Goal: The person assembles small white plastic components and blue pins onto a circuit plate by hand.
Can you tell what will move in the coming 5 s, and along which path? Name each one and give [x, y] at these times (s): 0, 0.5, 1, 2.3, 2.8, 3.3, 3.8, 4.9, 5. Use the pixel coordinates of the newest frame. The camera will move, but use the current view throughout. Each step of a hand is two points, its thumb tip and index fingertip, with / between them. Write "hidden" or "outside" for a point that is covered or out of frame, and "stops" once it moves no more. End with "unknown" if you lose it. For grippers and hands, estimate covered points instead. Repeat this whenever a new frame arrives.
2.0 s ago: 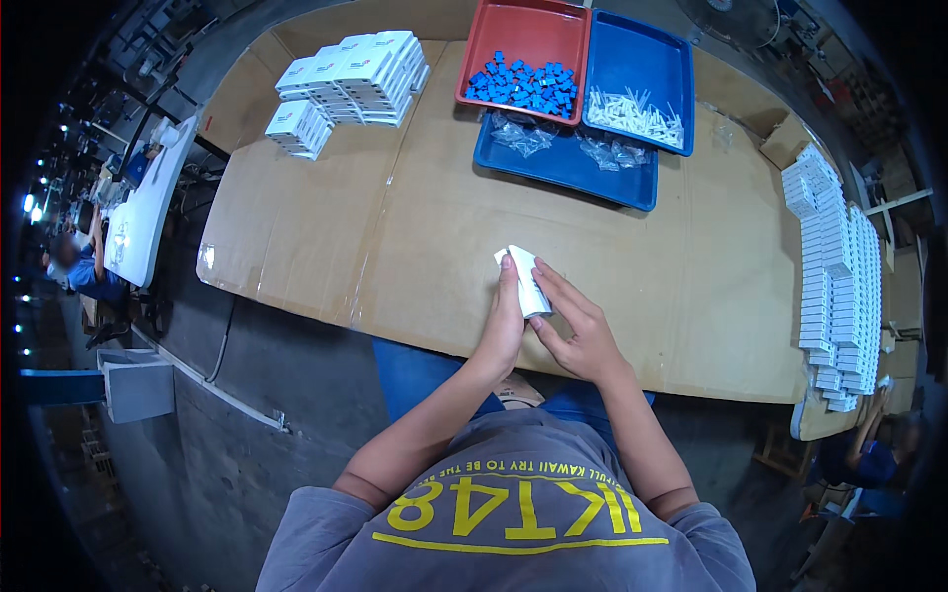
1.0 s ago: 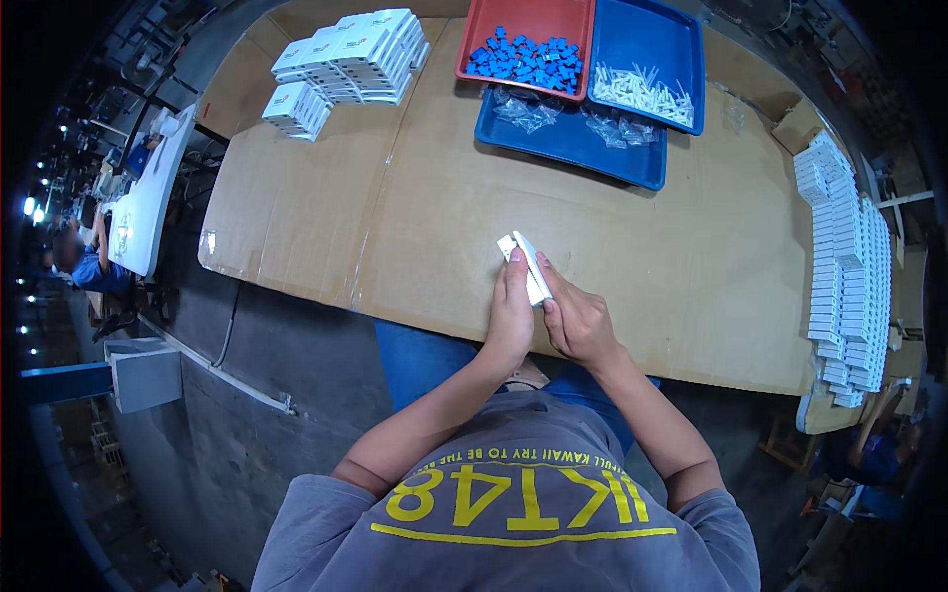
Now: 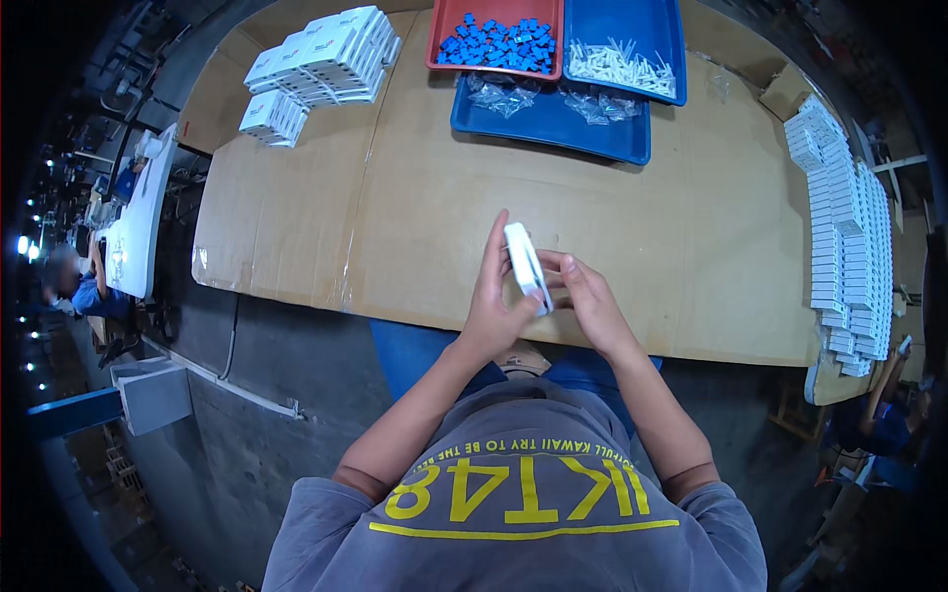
white square base plate: [523, 266] [513, 258] [508, 266] [504, 276] [511, 289] [505, 264] [524, 287] [520, 244] [520, 246]
white square cover plate: [538, 269] [529, 257] [517, 263] [515, 274] [529, 282] [518, 263] [541, 286] [538, 254] [536, 254]
left hand: [531, 285]/[498, 216] [499, 244]/[516, 215] [483, 282]/[497, 211] [510, 298]/[499, 237] [507, 312]/[509, 247] [481, 241]/[518, 220] [506, 244]/[555, 247] [525, 247]/[540, 244] [522, 246]/[541, 244]
right hand: [555, 266]/[544, 253] [516, 299]/[533, 245] [521, 302]/[532, 256] [508, 284]/[512, 250] [527, 293]/[517, 262] [519, 301]/[541, 232] [522, 326]/[536, 249] [545, 287]/[546, 250] [550, 283]/[546, 250]

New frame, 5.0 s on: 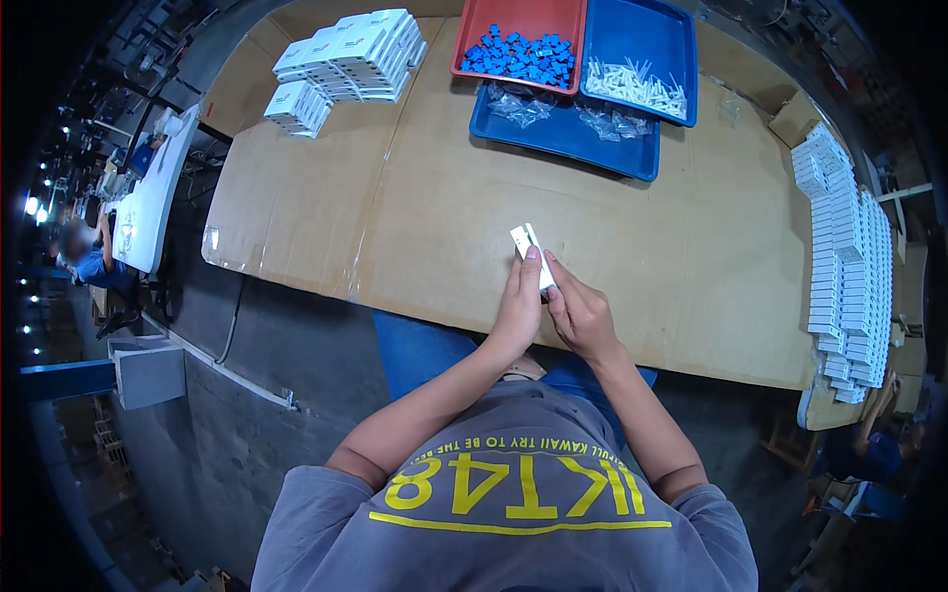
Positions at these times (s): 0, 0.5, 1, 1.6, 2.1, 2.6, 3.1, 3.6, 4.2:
white square base plate: [526, 250] [521, 257] [507, 265] [517, 277] [509, 261] [509, 263] [514, 260] [520, 273] [505, 295]
white square cover plate: [541, 259] [536, 264] [523, 264] [531, 274] [520, 261] [519, 263] [526, 263] [529, 272] [522, 290]
left hand: [528, 250]/[546, 251] [520, 259]/[544, 264] [511, 260]/[504, 226] [511, 259]/[519, 230] [493, 257]/[514, 224] [490, 263]/[518, 228] [503, 256]/[520, 227] [531, 288]/[510, 228] [486, 306]/[509, 252]
right hand: [553, 287]/[551, 255] [546, 297]/[548, 266] [539, 293]/[535, 261] [524, 299]/[538, 255] [516, 296]/[531, 255] [518, 298]/[532, 263] [529, 291]/[533, 259] [529, 285]/[532, 258] [516, 302]/[518, 268]

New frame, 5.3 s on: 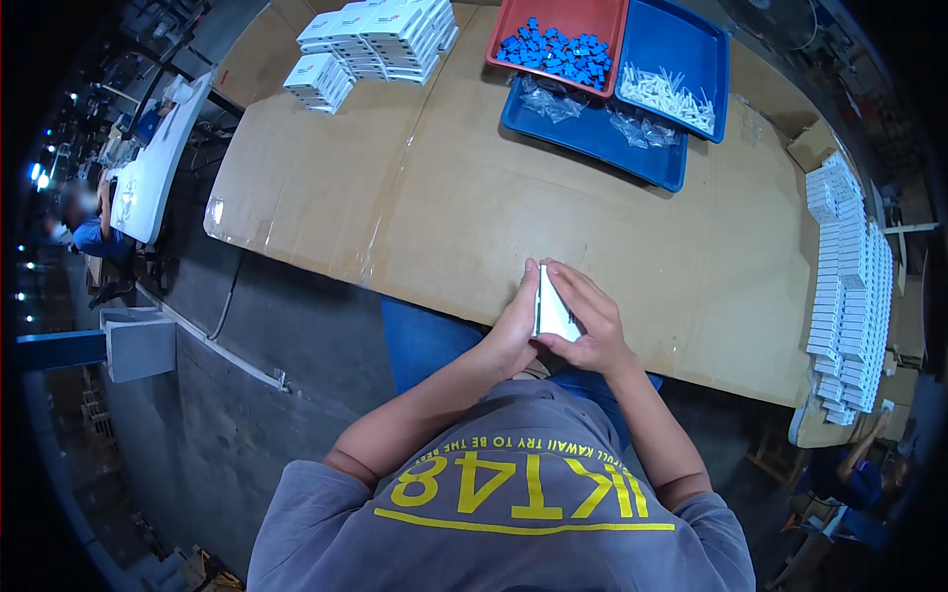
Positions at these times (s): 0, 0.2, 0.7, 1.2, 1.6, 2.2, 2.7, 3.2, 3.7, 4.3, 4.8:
white square base plate: [538, 305] [536, 306] [535, 269] [524, 269] [530, 235] stops
white square cover plate: [555, 308] [554, 308] [625, 264] [581, 305] [585, 263] [589, 250] stops
small clear plastic bag: hidden hidden hidden hidden hidden [578, 114] [579, 113] [558, 269] [550, 268] [541, 272] [532, 267]
left hand: [528, 260]/[570, 272] [529, 264]/[570, 280] [500, 243]/[547, 248] [521, 317]/[531, 299] [534, 278]/[541, 264] [540, 270]/[538, 249] [538, 267]/[537, 246] [551, 250]/[559, 263] [541, 256]/[556, 266] [539, 255]/[539, 264] [526, 248]/[523, 254]
right hand: [535, 338]/[548, 274] [537, 337]/[549, 277] [634, 249]/[638, 223] [569, 341]/[579, 318] [573, 300]/[583, 277] [579, 116]/[587, 115] [586, 117]/[591, 118] [573, 282]/[572, 279] [563, 254]/[546, 249] [560, 258]/[553, 254] [561, 258]/[553, 254]

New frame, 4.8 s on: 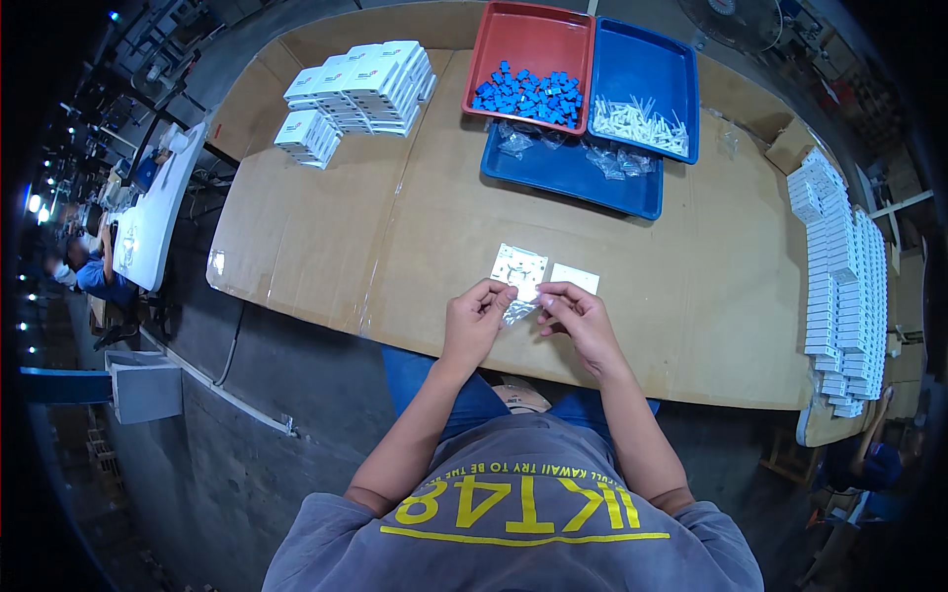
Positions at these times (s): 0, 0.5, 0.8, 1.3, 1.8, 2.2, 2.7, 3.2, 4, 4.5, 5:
small clear plastic bag: [520, 308] [538, 303] [536, 301] [549, 300] [541, 307] [545, 306] [548, 320] [540, 318] [552, 329] [544, 332] [532, 327]
left hand: [512, 291]/[511, 296] [542, 296]/[535, 295] [535, 297]/[532, 295] [545, 313]/[540, 309] [527, 302]/[533, 304] [530, 306]/[511, 286] [559, 338]/[555, 301] [555, 325]/[550, 307] [546, 312]/[566, 327] [539, 309]/[563, 316] [524, 304]/[554, 312]
right hand: [546, 297]/[539, 294] [548, 295]/[549, 290] [545, 300]/[548, 296] [557, 297]/[556, 287] [550, 307]/[546, 295] [557, 303]/[548, 299] [566, 314]/[562, 303] [585, 300]/[576, 294] [563, 307]/[544, 313] [600, 259]/[583, 262] [663, 140]/[660, 137]

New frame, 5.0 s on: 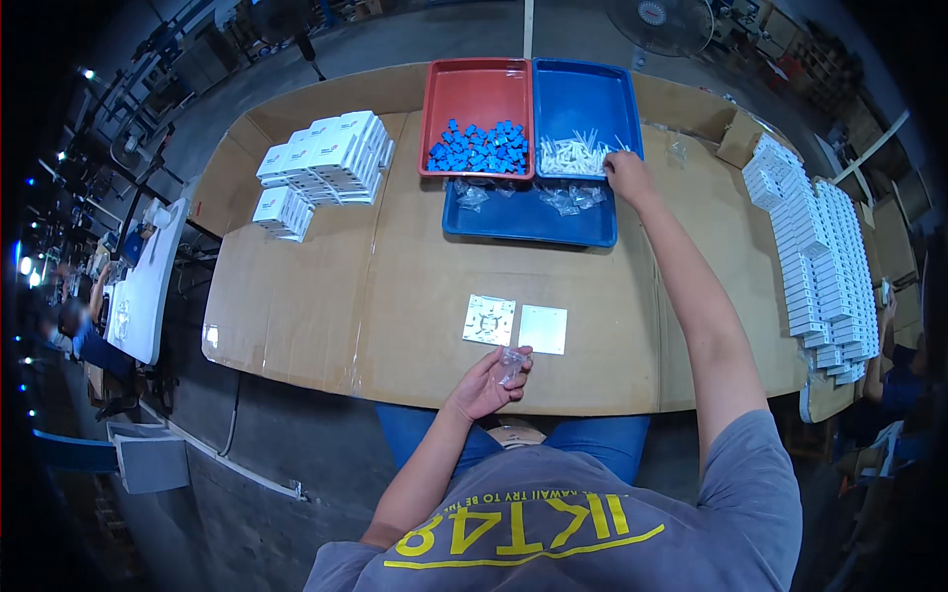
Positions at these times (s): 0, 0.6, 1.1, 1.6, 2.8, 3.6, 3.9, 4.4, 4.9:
thin white plastic pin: hidden [609, 146] [622, 141] [542, 352] hidden hidden hidden hidden hidden
thin white plastic pin: hidden hidden hidden hidden hidden hidden hidden [602, 167] [544, 309]
right hand: [610, 166]/[608, 163] [603, 164]/[603, 163] [627, 139]/[626, 140] [553, 347]/[552, 339] [509, 366]/[508, 369] [572, 243]/[566, 239] [594, 163]/[594, 158] [596, 166]/[598, 165] [554, 307]/[550, 302]

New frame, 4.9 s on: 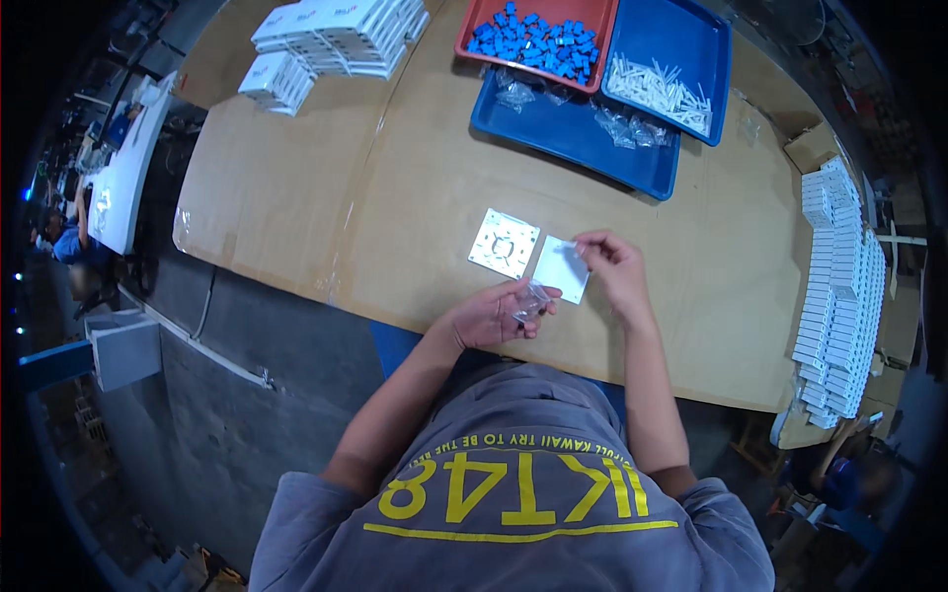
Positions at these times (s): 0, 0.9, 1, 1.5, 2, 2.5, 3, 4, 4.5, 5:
thin white plastic pin: [569, 247] [541, 292] [539, 296] [536, 292] hidden hidden hidden hidden hidden hidden
left hand: [522, 278]/[558, 295] [524, 281]/[553, 295] [526, 283]/[552, 298] [524, 282]/[547, 298] [518, 293]/[539, 307] [517, 280]/[550, 295] stops
right hand: [580, 249]/[577, 241] [549, 291]/[546, 285] [550, 295]/[547, 290] [543, 296]/[535, 298] [522, 314]/[525, 313] [649, 174]/[645, 167] [678, 108]/[671, 105] [676, 107]/[678, 108] [668, 105]/[678, 107] [688, 93]/[681, 95]

